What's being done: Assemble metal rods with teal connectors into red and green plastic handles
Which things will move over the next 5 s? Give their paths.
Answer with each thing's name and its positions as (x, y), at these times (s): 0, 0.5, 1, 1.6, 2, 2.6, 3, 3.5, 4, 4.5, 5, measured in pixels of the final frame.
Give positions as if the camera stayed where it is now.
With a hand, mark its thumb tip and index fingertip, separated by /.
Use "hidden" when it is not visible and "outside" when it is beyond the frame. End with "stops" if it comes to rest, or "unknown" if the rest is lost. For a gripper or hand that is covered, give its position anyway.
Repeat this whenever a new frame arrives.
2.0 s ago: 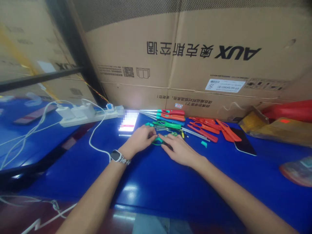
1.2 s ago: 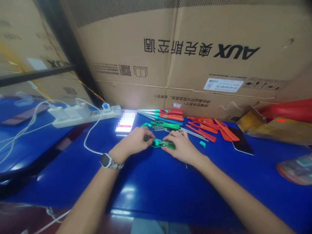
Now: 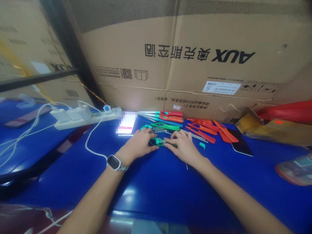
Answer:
green handle cover half: (171, 127) (171, 127) (171, 127) (171, 127) (171, 127) (166, 126) (168, 125) (165, 132) (159, 140) (160, 141) (161, 142)
left hand: (158, 147)/(158, 137) (157, 145)/(155, 140) (150, 137)/(153, 140) (147, 142)/(152, 141) (148, 142)/(152, 140) (145, 140)/(152, 138) (147, 139)/(151, 142) (153, 145)/(153, 142) (147, 144)/(148, 141) (142, 141)/(146, 140) (145, 143)/(147, 141)
right hand: (165, 144)/(163, 140) (166, 145)/(163, 140) (165, 145)/(163, 140) (165, 145)/(163, 140) (165, 145)/(163, 140) (164, 127)/(164, 127) (164, 125)/(162, 125) (162, 139)/(160, 128) (159, 147)/(154, 137) stops

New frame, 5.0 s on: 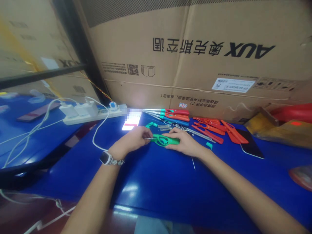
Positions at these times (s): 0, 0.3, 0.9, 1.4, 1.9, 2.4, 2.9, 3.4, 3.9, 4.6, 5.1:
green handle body with metal rod: (162, 141) (163, 141) (162, 142) (159, 142) (160, 143) (160, 144) (160, 144) (160, 144) (169, 130) (172, 128) (166, 138)
left hand: (150, 141)/(152, 138) (155, 140)/(153, 139) (154, 147)/(153, 138) (151, 145)/(151, 140) (150, 142)/(151, 141) (151, 145)/(152, 141) (154, 144)/(153, 143) (154, 143)/(155, 140) (159, 119)/(154, 111) (170, 109)/(172, 117) (166, 110)/(167, 123)
right hand: (166, 147)/(161, 135) (166, 147)/(161, 135) (167, 149)/(160, 136) (164, 149)/(157, 136) (164, 151)/(157, 138) (165, 152)/(158, 141) (162, 148)/(159, 141) (163, 150)/(169, 147) (169, 136)/(176, 138) (171, 134)/(168, 140) (163, 149)/(164, 127)

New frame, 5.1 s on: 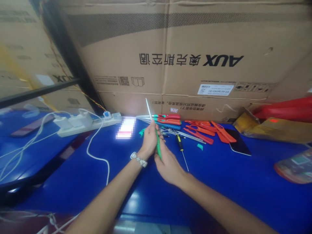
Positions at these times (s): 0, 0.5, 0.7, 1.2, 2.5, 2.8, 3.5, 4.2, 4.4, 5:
green handle body with metal rod: (157, 143) (154, 145) (145, 143) hidden (151, 143) (152, 144) (152, 144) (155, 140) stops
teal connector collar: hidden hidden hidden (147, 130) (180, 125) (182, 125) (178, 126) (178, 127) (178, 126) (179, 124)
left hand: (155, 117)/(158, 129) (160, 119)/(158, 130) (155, 124)/(152, 131) unknown
right hand: (155, 154)/(155, 133) (149, 161)/(153, 135) (157, 147)/(155, 143) (154, 134)/(153, 135) (181, 122)/(178, 125) (182, 121)/(178, 123) (178, 124)/(175, 124) (178, 125)/(175, 126) (178, 124)/(176, 125) (180, 120)/(178, 122)

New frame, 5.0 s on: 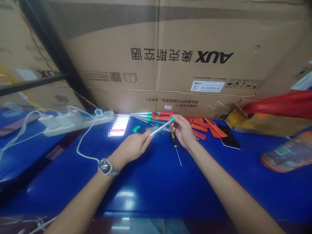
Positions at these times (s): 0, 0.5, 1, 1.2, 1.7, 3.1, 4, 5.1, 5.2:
teal connector collar: (172, 120) (172, 123) (172, 125) (174, 122) (174, 124) (172, 123) (174, 120) (173, 130) (173, 130)
right hand: (174, 116)/(172, 119) (171, 117)/(176, 126) (168, 120)/(178, 131) (171, 116)/(177, 127) (170, 118)/(177, 128) (171, 117)/(176, 124) (172, 120)/(170, 121) (170, 135)/(169, 131) (169, 136)/(169, 132)

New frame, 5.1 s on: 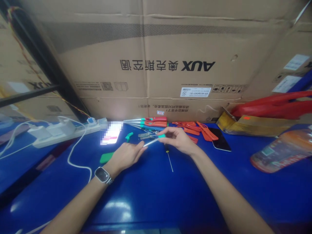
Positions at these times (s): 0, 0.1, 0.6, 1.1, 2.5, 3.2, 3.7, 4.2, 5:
green handle body with metal rod: (141, 147) (142, 147) (142, 148) (143, 146) (144, 142) (147, 142) (146, 143) (143, 145) (147, 143)
teal connector collar: (162, 136) (162, 137) (163, 139) (152, 140) (151, 138) (152, 139) (149, 140) (152, 139) (154, 137)
left hand: (145, 148)/(140, 150) (145, 148)/(140, 151) (146, 150)/(140, 152) (147, 147)/(142, 149) (146, 147)/(146, 145) (147, 146)/(147, 146) (147, 147)/(147, 148) (145, 145)/(143, 148) (141, 138)/(138, 152)
right hand: (159, 141)/(158, 137) (158, 142)/(159, 138) (159, 144)/(159, 141) (149, 144)/(150, 141) (149, 137)/(149, 137) (151, 138)/(153, 138) (147, 140)/(151, 141) (149, 136)/(152, 139) (155, 128)/(157, 142)

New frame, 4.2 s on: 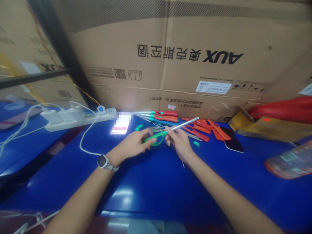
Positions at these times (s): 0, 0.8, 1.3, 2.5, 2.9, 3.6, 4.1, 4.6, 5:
green handle body with metal rod: (156, 138) (159, 136) (158, 135) (159, 135) (158, 135) (159, 133) (158, 141) (162, 138) (163, 139)
teal connector collar: (166, 132) (167, 131) (166, 128) hidden (167, 128) (168, 126) (167, 121) (167, 118) hidden
left hand: (158, 138)/(155, 141) (154, 131)/(149, 144) (152, 131)/(149, 139) (155, 129)/(150, 147) (163, 138)/(160, 139) (161, 137)/(160, 144) (158, 133)/(155, 140) (157, 130)/(156, 139) (159, 141)/(151, 149)
right hand: (165, 129)/(165, 133) (168, 122)/(169, 136) (166, 119)/(170, 135) unknown

